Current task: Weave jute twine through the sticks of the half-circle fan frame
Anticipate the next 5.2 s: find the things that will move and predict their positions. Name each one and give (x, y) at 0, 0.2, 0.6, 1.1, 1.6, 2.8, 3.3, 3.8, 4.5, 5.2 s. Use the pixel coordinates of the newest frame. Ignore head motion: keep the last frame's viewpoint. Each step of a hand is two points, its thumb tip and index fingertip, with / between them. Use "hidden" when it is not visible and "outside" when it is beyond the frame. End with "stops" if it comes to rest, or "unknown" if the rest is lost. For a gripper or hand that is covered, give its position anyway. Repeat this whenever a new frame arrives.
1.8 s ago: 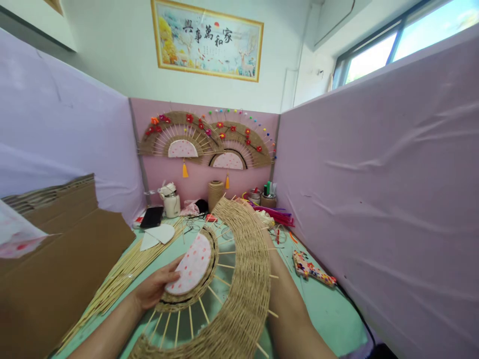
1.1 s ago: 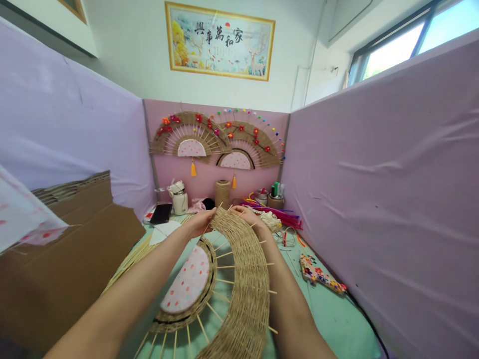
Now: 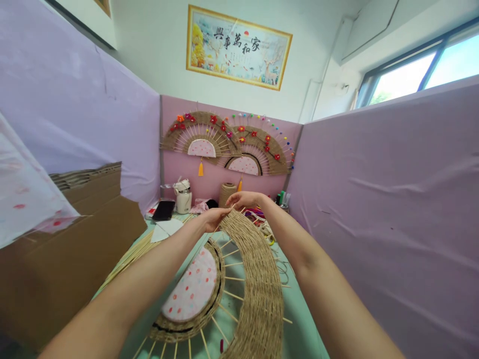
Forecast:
half-circle woven fan frame: (245, 307) (245, 307) (245, 308) (240, 304) (240, 308) (232, 299) (224, 302) (216, 287) (211, 276) (203, 265)
loose jute twine strand: (278, 264) (279, 264) (276, 264) (240, 212) (247, 217) (268, 258) (262, 254) (261, 256) (261, 256) (252, 258)
left hand: (234, 209)/(235, 215) (234, 210)/(236, 215) (233, 212)/(233, 209) (228, 210)/(229, 211) (234, 209)/(233, 213) (220, 207)/(220, 210) (189, 255)/(199, 248) (177, 256)/(183, 231) (174, 247)/(177, 227) (162, 238)/(162, 227)
right hand: (235, 210)/(227, 206) (233, 207)/(228, 203) (232, 207)/(231, 204) (240, 203)/(235, 211) (246, 206)/(239, 217) (243, 226)/(244, 229) (238, 229)/(239, 234) (240, 218)/(237, 221) (238, 219)/(237, 221) (236, 230)/(237, 234)

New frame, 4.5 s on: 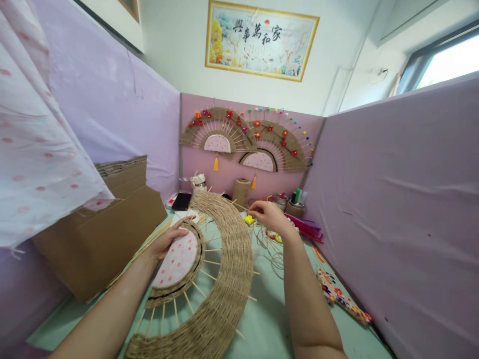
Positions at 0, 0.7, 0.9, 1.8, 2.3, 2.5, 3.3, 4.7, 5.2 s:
half-circle woven fan frame: (222, 263) (215, 253) (195, 247) (224, 259) (229, 255) (230, 254) (229, 243) (241, 225) (243, 224)
loose jute twine strand: (271, 249) (262, 251) (267, 242) (267, 246) (271, 245) (273, 247) (273, 243) hidden (311, 256)
left hand: (189, 233)/(193, 215) (179, 224)/(179, 215) (171, 221)/(174, 215) (190, 232)/(191, 225) (190, 229)/(190, 219) (190, 228)/(188, 216) (190, 222)/(191, 215) (203, 224)/(196, 216) (210, 238)/(214, 235)
right hand: (249, 212)/(249, 214) (248, 223)/(248, 227) (274, 217)/(271, 217) (245, 202)/(244, 187) (247, 208)/(244, 211) (254, 208)/(252, 213) (255, 212)/(252, 213) unknown

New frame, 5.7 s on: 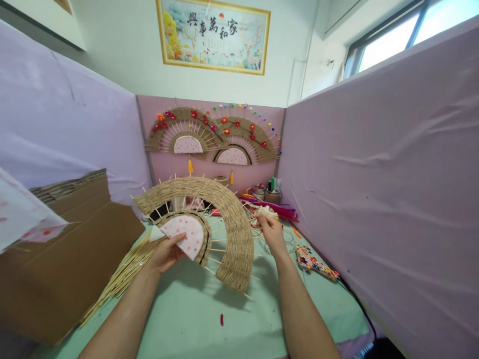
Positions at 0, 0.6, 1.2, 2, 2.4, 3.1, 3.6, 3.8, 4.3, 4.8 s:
half-circle woven fan frame: (210, 203) (196, 197) (190, 194) (190, 197) (193, 196) (202, 194) (200, 193) (206, 194) (206, 202) (208, 210)
loose jute twine strand: (257, 229) (257, 229) (286, 244) (256, 253) (256, 257) (265, 251) (262, 257) (265, 255) (262, 247) (271, 251)
left hand: (187, 236)/(189, 228) (183, 232)/(185, 224) (183, 231)/(184, 223) (184, 230)/(184, 222) (187, 227)/(188, 218) (203, 220)/(202, 213) (199, 219)/(199, 211) (199, 220)/(200, 214) (189, 225)/(190, 220) (188, 231)/(189, 225)
right hand: (260, 214)/(254, 220) (261, 215)/(255, 218) (254, 220)/(252, 225) (257, 230)/(254, 232) (261, 232)/(255, 234) (269, 239)/(265, 234) (267, 241)/(263, 237) (266, 241)/(263, 242) (254, 253)/(258, 255) (251, 260)/(252, 265)

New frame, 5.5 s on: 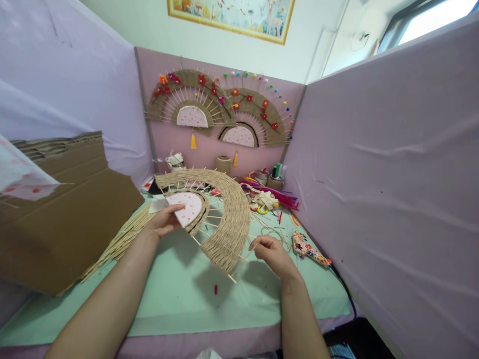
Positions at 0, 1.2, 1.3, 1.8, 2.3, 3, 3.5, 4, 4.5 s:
half-circle woven fan frame: (216, 191) (218, 202) (219, 203) (220, 207) (211, 203) (211, 204) (211, 211) (210, 213) (210, 221)
loose jute twine strand: (268, 234) (270, 231) (270, 231) (264, 233) (259, 243) (261, 232) (261, 228) (257, 229) (255, 226)
left hand: (186, 208)/(189, 202) (186, 212)/(189, 207) (185, 213)/(188, 208) (181, 213)/(188, 205) (170, 209)/(179, 199) (168, 210)/(178, 200) (167, 213)/(180, 204) stops
right hand: (253, 247)/(251, 250) (250, 241)/(253, 242) (249, 243)/(253, 242) (252, 242)/(252, 244) (238, 221)/(238, 224) (250, 195)/(249, 192) (245, 196)/(248, 192) (245, 194)/(244, 191) (246, 193)/(246, 188)

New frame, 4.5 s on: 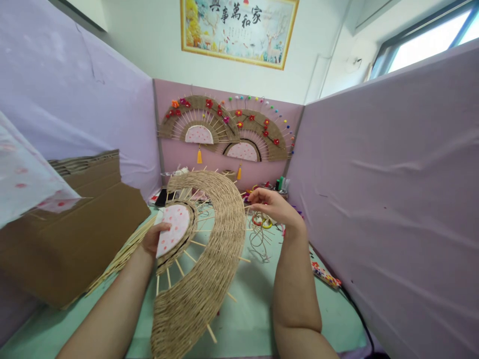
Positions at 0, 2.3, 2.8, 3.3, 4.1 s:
half-circle woven fan frame: (214, 234) (197, 230) (212, 243) (212, 250) hidden
loose jute twine strand: (258, 241) (251, 241) (253, 251) (259, 242) (255, 243)
left hand: (171, 228)/(186, 219) (170, 225)/(183, 221) (176, 231)/(187, 225) (169, 237)/(178, 237) unknown
right hand: (250, 208)/(250, 203) (253, 202)/(249, 192) (247, 194)/(247, 196) (252, 202)/(251, 198) (242, 203)/(241, 200)

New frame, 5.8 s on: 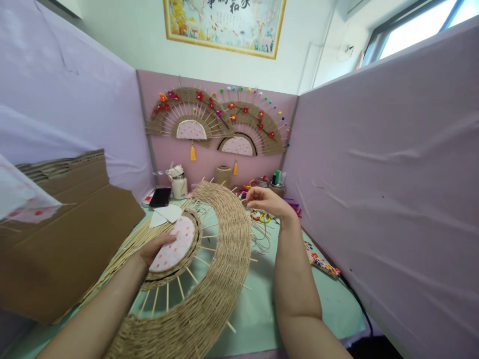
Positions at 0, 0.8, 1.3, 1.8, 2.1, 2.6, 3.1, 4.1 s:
half-circle woven fan frame: (215, 261) (215, 268) (219, 268) (221, 269) (222, 268) (224, 271) (228, 277) (231, 280)
loose jute twine strand: (260, 233) (260, 231) (259, 222) (259, 224) (260, 225) (261, 223) (248, 199) (244, 197)
left hand: (179, 238)/(184, 235) (181, 243)/(189, 233) (183, 244)/(192, 234) (185, 245)/(194, 234) (186, 242)/(195, 232) (192, 237)/(200, 236) (193, 243)/(200, 236) (197, 246)/(204, 240)
right hand: (247, 206)/(248, 201) (246, 206)/(247, 209) (246, 194)/(246, 194) (242, 196)/(242, 195) (240, 199)/(239, 197) (242, 196)/(241, 197) stops

